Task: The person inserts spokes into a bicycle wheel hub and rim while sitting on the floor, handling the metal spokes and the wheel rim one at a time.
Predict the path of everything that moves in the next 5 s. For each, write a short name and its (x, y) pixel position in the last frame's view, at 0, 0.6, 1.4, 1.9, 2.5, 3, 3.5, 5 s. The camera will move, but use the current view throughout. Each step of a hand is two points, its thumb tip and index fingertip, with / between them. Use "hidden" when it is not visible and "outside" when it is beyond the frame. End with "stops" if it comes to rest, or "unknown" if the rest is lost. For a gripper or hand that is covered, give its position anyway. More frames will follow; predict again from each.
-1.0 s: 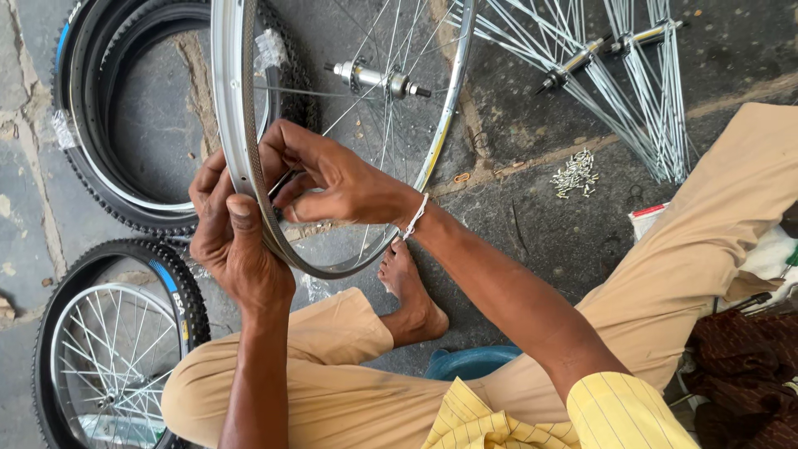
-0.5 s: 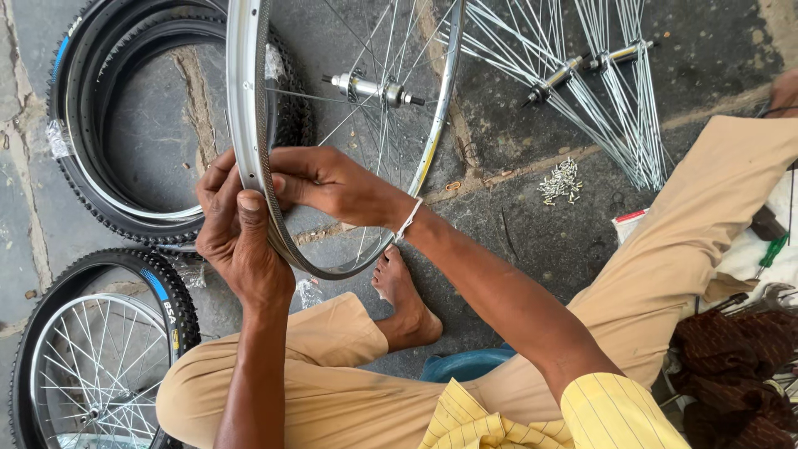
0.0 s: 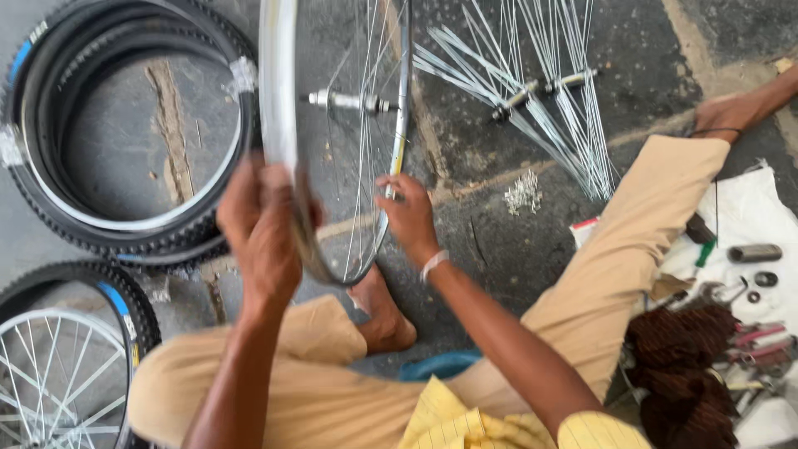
silver bicycle wheel rim with hub and spokes: (339, 110) (340, 98) (353, 124) (342, 118) (362, 118) (333, 119) (326, 103) (314, 121)
left hand: (300, 177)/(291, 177) (360, 196)/(325, 162) (381, 252)/(348, 217) (353, 210)/(320, 176) (374, 209)/(333, 163) (342, 176)/(234, 65) (360, 180)/(303, 118) (346, 171)/(297, 150)
right hand: (379, 195)/(379, 183) (330, 177)/(343, 155) (310, 92)/(335, 61) (371, 165)/(379, 158) (362, 176)/(371, 164) (330, 189)/(339, 191) (325, 124)/(352, 137) (554, 212)/(560, 201)

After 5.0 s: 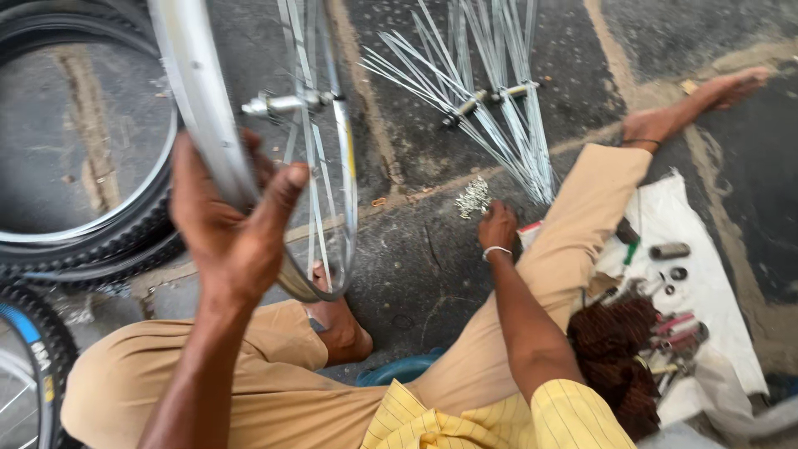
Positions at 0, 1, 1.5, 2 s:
silver bicycle wheel rim with hub and spokes: (268, 110) (287, 142) (280, 146) (271, 150)
left hand: (304, 161)/(248, 140) (348, 181)/(309, 150) (362, 188)/(312, 143) (351, 190)/(305, 130)
right hand: (485, 215)/(490, 205) (465, 170)/(472, 162) (276, 147)/(238, 108) (284, 162)/(241, 129)

